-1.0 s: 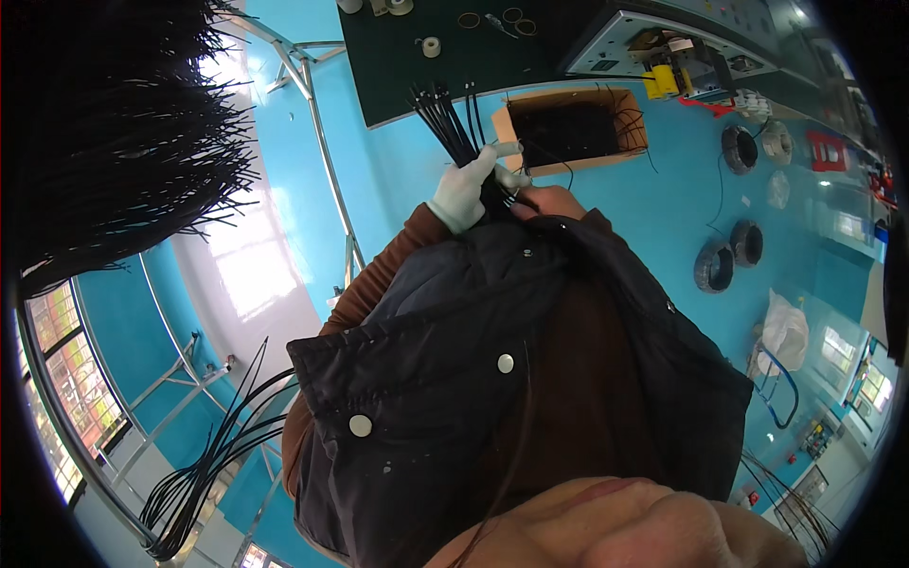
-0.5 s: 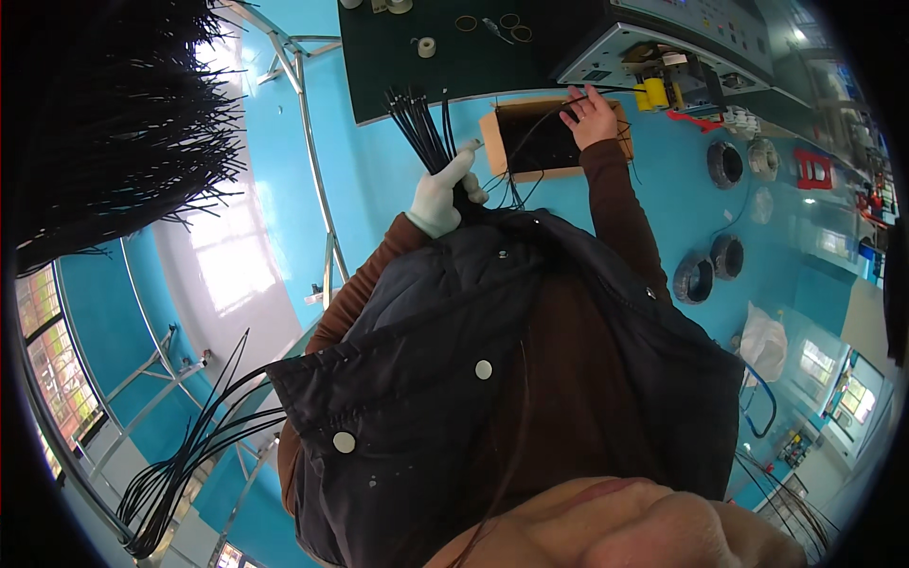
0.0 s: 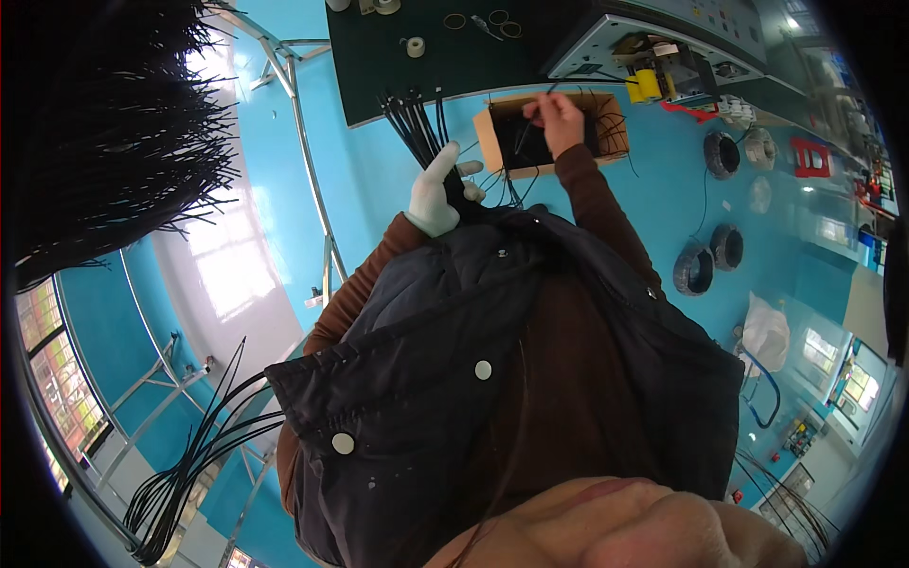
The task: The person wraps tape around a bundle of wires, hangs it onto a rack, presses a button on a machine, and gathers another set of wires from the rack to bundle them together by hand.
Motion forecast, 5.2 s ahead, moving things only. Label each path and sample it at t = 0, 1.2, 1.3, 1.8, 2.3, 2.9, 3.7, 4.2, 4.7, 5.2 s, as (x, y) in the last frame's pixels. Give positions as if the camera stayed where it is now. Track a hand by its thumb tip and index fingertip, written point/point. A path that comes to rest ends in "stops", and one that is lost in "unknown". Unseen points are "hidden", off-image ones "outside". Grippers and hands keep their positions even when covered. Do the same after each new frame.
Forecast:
bundle of black wires: (429, 152) (452, 144) (449, 144) (443, 153) (435, 156) (446, 152) (448, 148) (445, 155) (445, 157) (455, 153)
single black wire: hidden (561, 86) (561, 86) (561, 86) (570, 101) (549, 146) (499, 195) hidden hidden hidden
single black wire: hidden hidden hidden hidden hidden hidden (581, 81) (561, 92) (561, 102) (550, 146)
left hand: (451, 148)/(469, 159) (472, 142)/(501, 143) (470, 142)/(500, 145) (473, 155)/(490, 168) (478, 181)/(488, 167) (476, 191)/(496, 157) (477, 196)/(494, 166) (476, 185)/(494, 158) (478, 174)/(497, 161) (480, 195)/(501, 160)
right hand: (544, 96)/(537, 102) (537, 234)/(529, 223) (539, 234)/(532, 224) (574, 105)/(576, 98) (581, 80)/(575, 83) (551, 115)/(540, 119) (505, 181)/(502, 178) (585, 81)/(578, 78) (578, 87)/(567, 85) (551, 138)/(539, 143)

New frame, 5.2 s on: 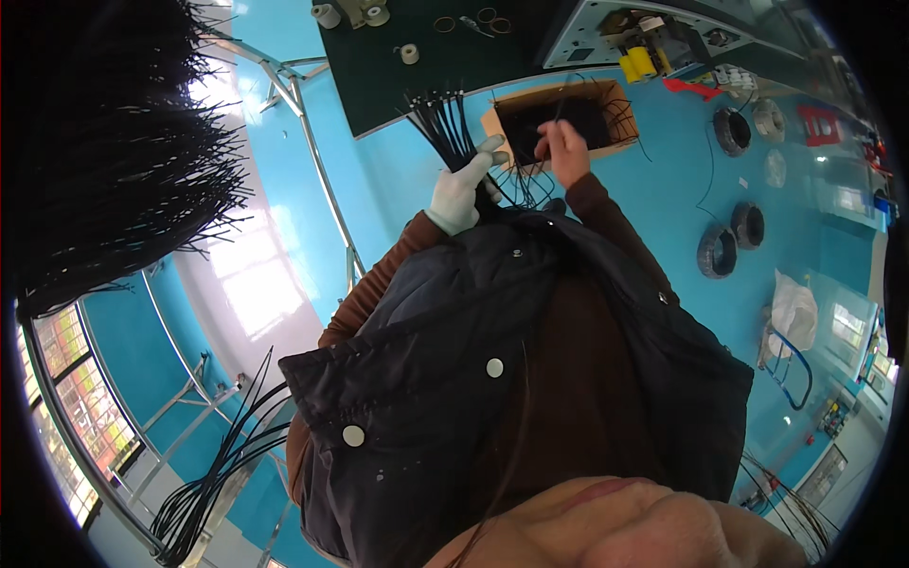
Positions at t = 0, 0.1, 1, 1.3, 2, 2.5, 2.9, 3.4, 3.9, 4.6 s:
bundle of black wires: (457, 152) (460, 151) (445, 164) (449, 162) (457, 157) (456, 151) (445, 153) (386, 145) (345, 113) (357, 95)
single black wire: (548, 133) (522, 168) hidden hidden hidden hidden hidden hidden hidden hidden
single black wire: hidden hidden (559, 71) (559, 73) (566, 115) (506, 167) hidden hidden hidden hidden
left hand: (487, 191)/(503, 154) (487, 191)/(503, 152) (486, 182)/(497, 172) (488, 194)/(507, 171) (487, 192)/(509, 161) (486, 198)/(498, 140) (488, 187)/(495, 158) (433, 155)/(433, 140) (376, 181)/(387, 180) (370, 111)/(371, 131)
right hand: (553, 128)/(542, 134) (534, 159)/(531, 163) (571, 86)/(575, 84) (576, 64)/(566, 65) (581, 87)/(567, 87) (515, 172)/(515, 175) (504, 178)/(502, 170) (350, 156)/(362, 159) unknown

